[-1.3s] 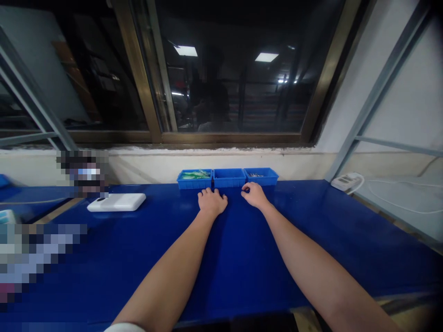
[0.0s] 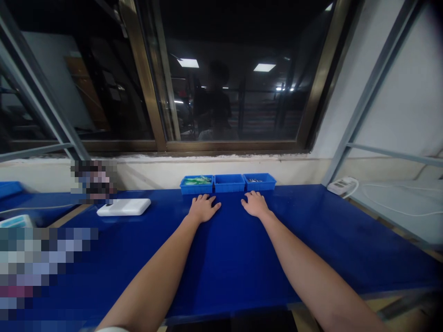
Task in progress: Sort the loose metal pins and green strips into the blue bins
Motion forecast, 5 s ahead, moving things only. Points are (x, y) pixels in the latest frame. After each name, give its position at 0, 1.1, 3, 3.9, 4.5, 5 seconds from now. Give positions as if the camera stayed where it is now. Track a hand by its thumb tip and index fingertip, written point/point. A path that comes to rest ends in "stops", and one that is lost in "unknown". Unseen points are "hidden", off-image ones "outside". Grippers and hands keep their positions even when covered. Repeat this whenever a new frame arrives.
blue plastic bin: (197, 186) (196, 185) (197, 197) (228, 202) (228, 195) (228, 193)
bunch of green strips: (198, 181) (197, 181) (197, 191) (227, 196) (227, 194) (227, 202)
left hand: (220, 203)/(215, 197) (207, 197)/(204, 185) (181, 195)/(183, 194) (216, 195)/(214, 196) (218, 198)/(210, 197) (215, 208)/(213, 198)

